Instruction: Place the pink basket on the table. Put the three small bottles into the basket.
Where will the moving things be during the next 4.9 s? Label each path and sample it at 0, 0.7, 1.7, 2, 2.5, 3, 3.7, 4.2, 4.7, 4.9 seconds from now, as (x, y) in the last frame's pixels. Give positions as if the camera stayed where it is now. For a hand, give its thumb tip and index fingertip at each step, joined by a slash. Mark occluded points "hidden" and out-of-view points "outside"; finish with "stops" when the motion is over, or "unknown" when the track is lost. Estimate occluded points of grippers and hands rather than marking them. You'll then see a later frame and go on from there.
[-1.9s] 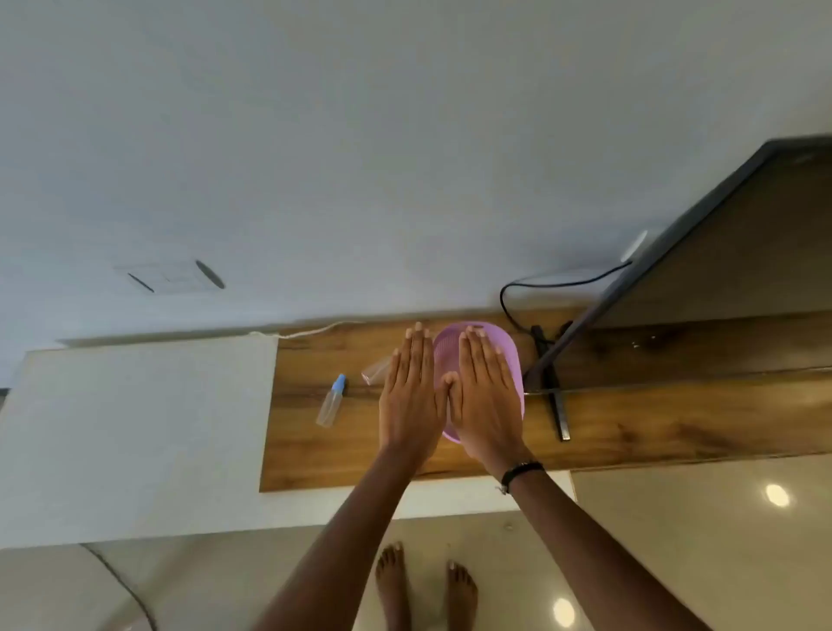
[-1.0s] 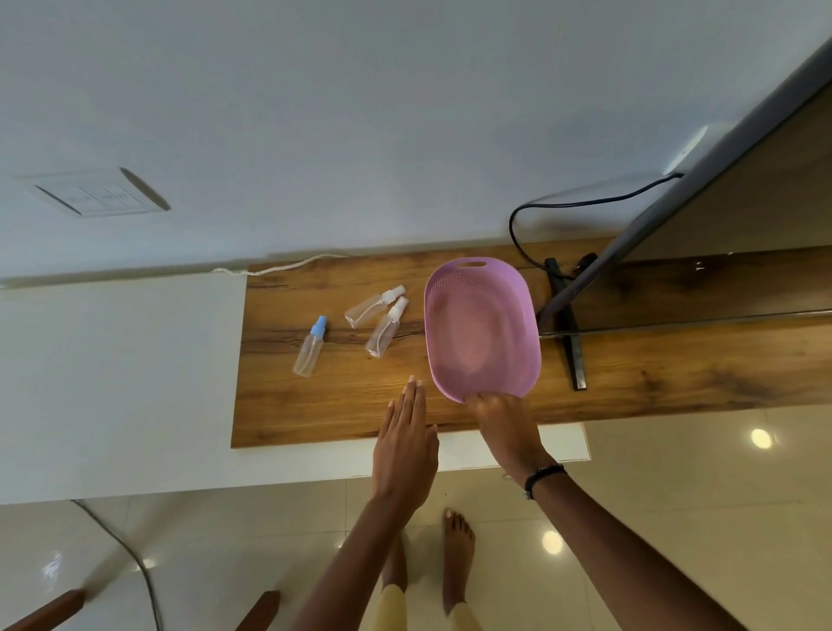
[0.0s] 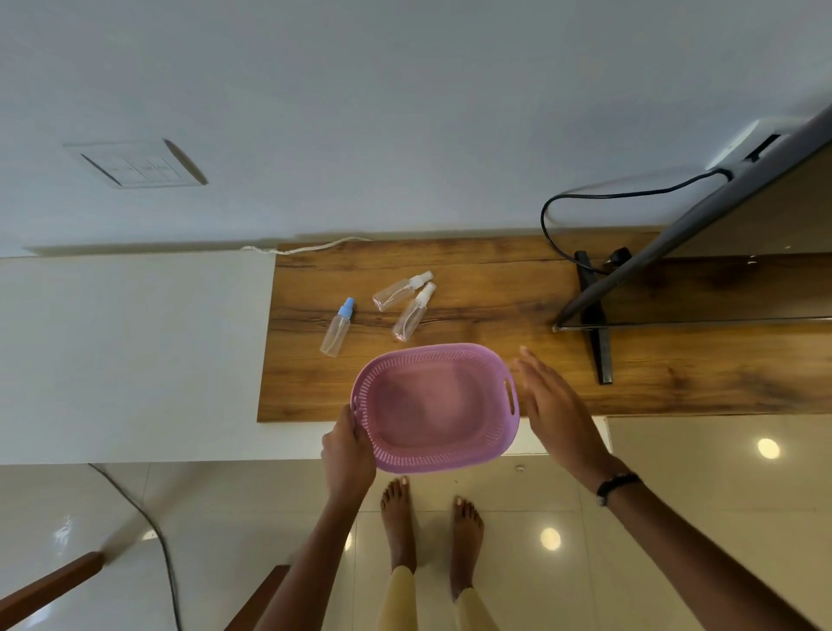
pink plastic basket: (434, 406) (429, 382) stops
clear spray bottle with white cap: (413, 312) (413, 312) (413, 312) (413, 312) (414, 319) (440, 270) (466, 379) stops
left hand: (363, 414)/(367, 416) (365, 383)/(368, 389) (343, 324)/(340, 317) (377, 302)/(381, 295) (378, 297)/(382, 291) (407, 281)/(410, 264) (455, 398)/(453, 371) (458, 396)/(446, 370) (446, 382)/(440, 355) (432, 339)/(427, 311)
right hand: (525, 394)/(515, 363) (503, 380)/(497, 391) (471, 301)/(487, 286) (427, 281)/(441, 290) (408, 298)/(442, 285) (431, 254)/(470, 230) (455, 381)/(461, 367) (458, 386)/(464, 365) (462, 385)/(475, 352) (451, 348)/(463, 317)

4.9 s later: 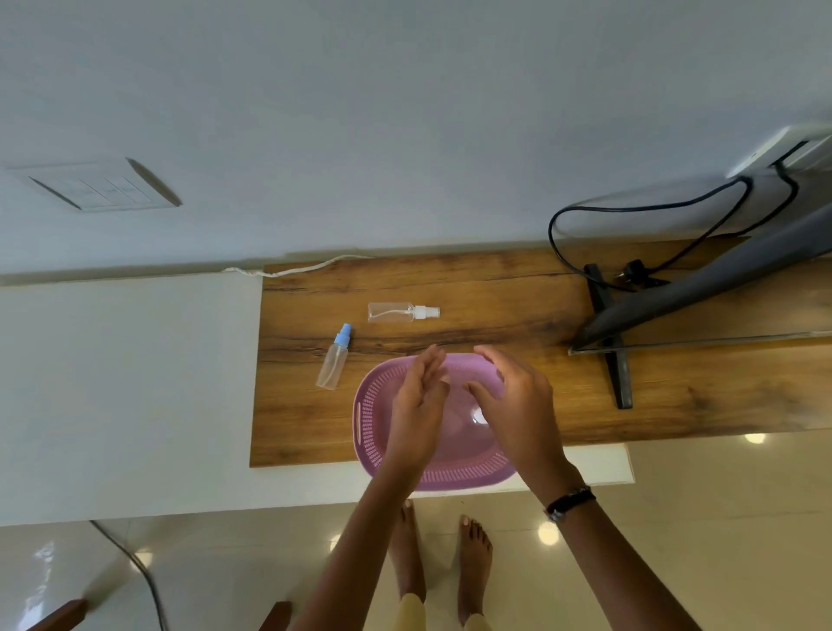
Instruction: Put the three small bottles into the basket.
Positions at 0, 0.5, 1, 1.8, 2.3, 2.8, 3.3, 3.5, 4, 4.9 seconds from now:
clear spray bottle with white cap: (402, 312) (402, 312) (403, 310) (444, 352) (436, 420) stops
clear spray bottle with blue cap: (334, 358) (334, 358) (334, 358) (334, 358) (334, 358) (334, 358) (334, 358) (334, 358) (334, 358) (336, 341)
left hand: (444, 377)/(436, 343) (388, 313)/(375, 289) (387, 311)/(375, 293) (414, 381)/(422, 355) (434, 432)/(444, 407) (432, 430)/(438, 407) (428, 429)/(430, 403) (423, 422)/(423, 396) (350, 357)/(343, 329) (347, 369)/(332, 336)
right hand: (465, 385)/(477, 349) (432, 314)/(426, 290) (428, 307)/(419, 298) (451, 361)/(468, 318) (427, 429)/(438, 397) (424, 432)/(432, 411) (427, 432)/(431, 408) (430, 437)/(433, 397) (383, 339)/(384, 308) (328, 333)/(347, 332)

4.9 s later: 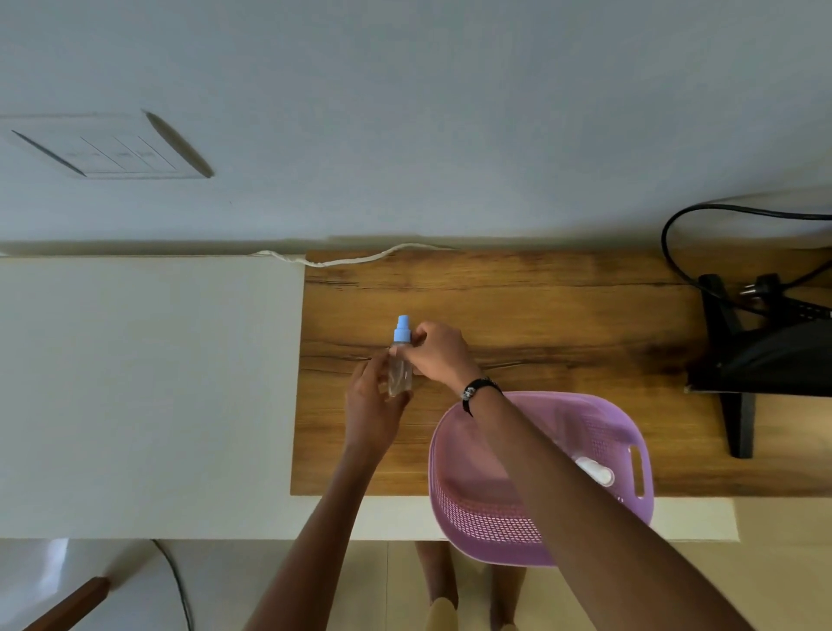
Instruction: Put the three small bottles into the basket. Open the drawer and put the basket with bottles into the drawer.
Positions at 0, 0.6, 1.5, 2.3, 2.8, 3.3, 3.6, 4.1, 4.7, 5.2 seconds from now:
clear spray bottle with blue cap: (400, 359) (482, 375) (490, 486) (488, 485) (488, 475) (479, 467) stops
white drawer: hidden hidden hidden hidden hidden hidden hidden hidden (539, 615) (520, 561)
left hand: (413, 394)/(394, 352) (474, 414)/(464, 359) (484, 506)/(496, 470) (481, 498)/(487, 445) (492, 488)/(502, 460) (490, 491)/(496, 453) (499, 497)/(486, 447) (459, 584)/(471, 558) outside (576, 625)/(576, 576)
right hand: (390, 348)/(410, 345) (479, 386)/(481, 346) (485, 489)/(489, 481) (606, 510)/(608, 454) (599, 491)/(585, 466) (593, 499)/(591, 446) (588, 510)/(609, 438) (683, 576)/(688, 532) outside/(735, 606) (696, 555)/(719, 524)

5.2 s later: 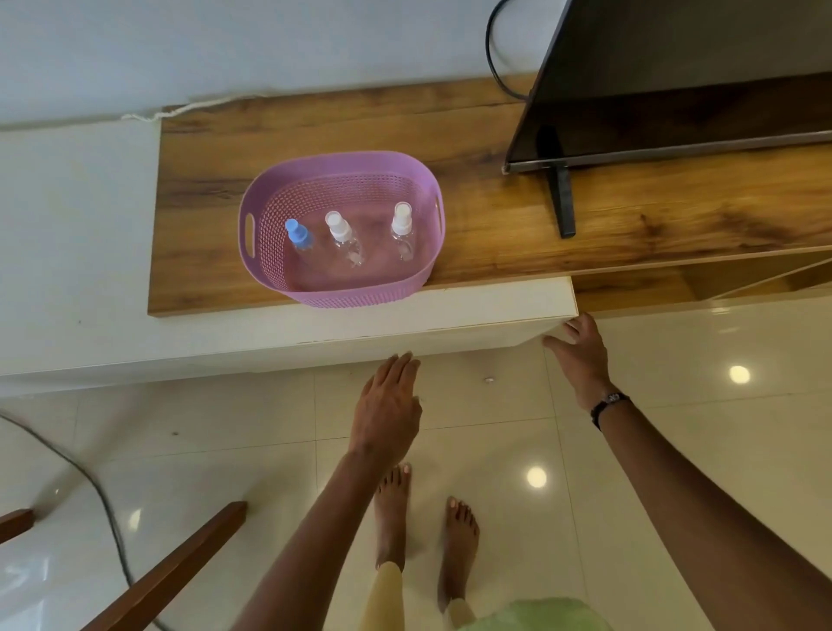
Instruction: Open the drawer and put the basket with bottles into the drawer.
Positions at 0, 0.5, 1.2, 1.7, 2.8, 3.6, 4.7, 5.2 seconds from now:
white drawer: (370, 350) (372, 349) (372, 365) (374, 377) (375, 452) (367, 463) stops
left hand: (416, 389)/(416, 348) (400, 388)/(396, 346) (394, 398)/(386, 349) (392, 422)/(388, 370) (393, 591)/(402, 526) (397, 542)/(395, 494) (251, 237)/(264, 241) (243, 250)/(263, 258)
right hand: (542, 338)/(567, 314) (532, 344)/(574, 311) (449, 387)/(445, 348) (441, 388)/(427, 372) (459, 586)/(442, 545) (433, 535)/(438, 505) (437, 221)/(439, 243) (442, 241)/(446, 264)

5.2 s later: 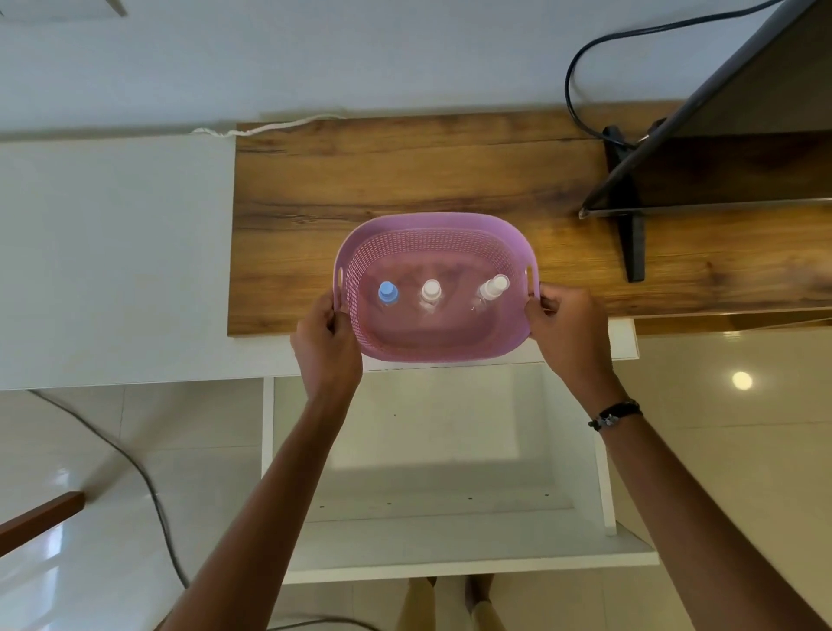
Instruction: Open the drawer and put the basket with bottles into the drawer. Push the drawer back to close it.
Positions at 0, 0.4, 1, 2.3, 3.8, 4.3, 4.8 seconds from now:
pink plastic basket: (435, 288) (441, 388) (435, 468) (421, 422) (438, 494) stops
white drawer: (439, 479) (439, 479) (439, 479) (439, 479) (437, 499) (438, 472) (437, 421)
left hand: (345, 299)/(360, 305) (340, 387)/(361, 380) (363, 465)/(376, 461) (378, 430)/(374, 414) outside/(444, 582) (440, 537)/(443, 503) (423, 479)/(433, 453)
right hand: (531, 296)/(532, 318) (540, 388)/(535, 388) (510, 459)/(507, 473) (478, 420)/(472, 428) (474, 614)/(458, 567) (467, 555)/(453, 519) (465, 467)/(449, 442)

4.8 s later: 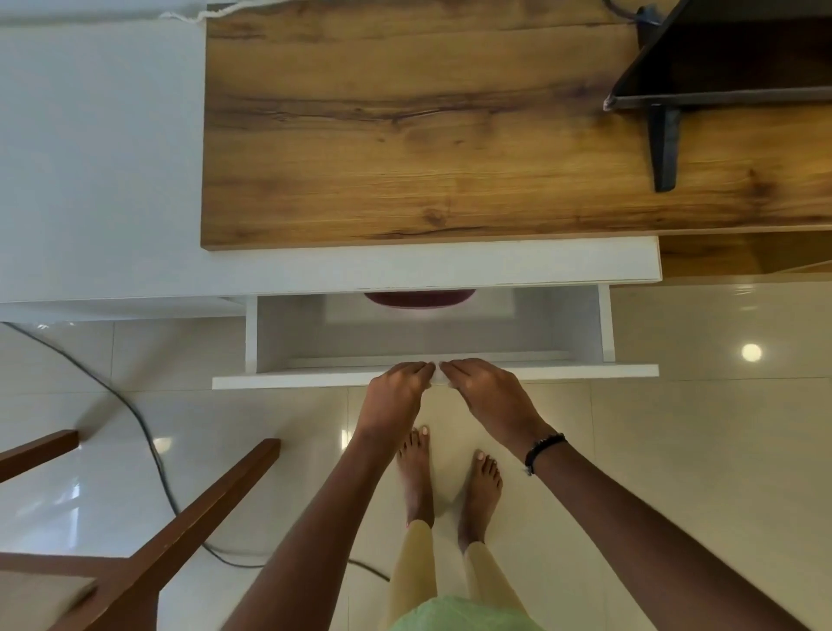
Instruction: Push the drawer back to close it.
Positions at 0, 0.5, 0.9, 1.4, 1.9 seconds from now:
white drawer: (432, 342) (432, 313) (436, 298) (436, 293) hidden
left hand: (417, 407)/(428, 380) (424, 333)/(419, 285) (421, 306)/(419, 276) (418, 298)/(418, 275) (426, 303)/(418, 277)
right hand: (462, 396)/(446, 368) (455, 327)/(441, 290) (455, 296)/(442, 274) (454, 284)/(440, 273) (438, 302)/(441, 278)

